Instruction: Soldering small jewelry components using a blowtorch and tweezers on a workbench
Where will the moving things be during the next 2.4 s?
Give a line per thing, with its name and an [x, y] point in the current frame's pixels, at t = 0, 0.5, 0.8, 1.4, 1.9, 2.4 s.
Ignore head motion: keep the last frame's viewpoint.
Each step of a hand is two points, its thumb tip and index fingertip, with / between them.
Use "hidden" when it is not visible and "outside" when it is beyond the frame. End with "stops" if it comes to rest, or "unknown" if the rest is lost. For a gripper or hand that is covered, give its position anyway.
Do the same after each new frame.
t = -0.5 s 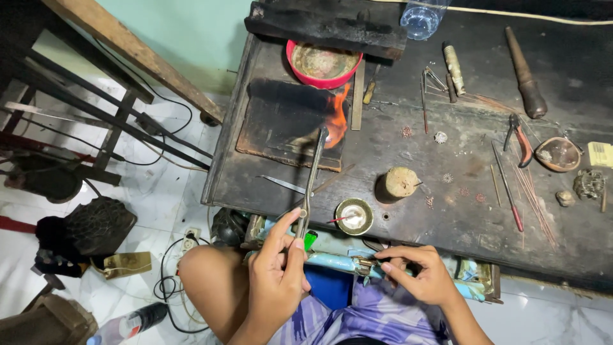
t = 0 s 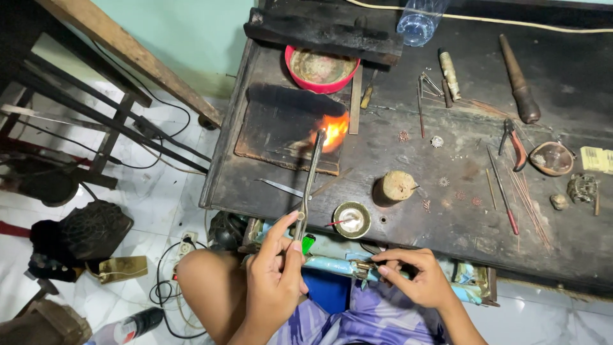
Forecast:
light blue workbench drawer: [367, 267] [367, 267] [367, 267] [367, 267] [366, 267] [364, 286]
right hand: [383, 271]/[375, 262] [383, 271]/[374, 262] [382, 271]/[374, 262] [381, 272]/[373, 261] [367, 287]/[355, 260] [364, 321]/[352, 289]

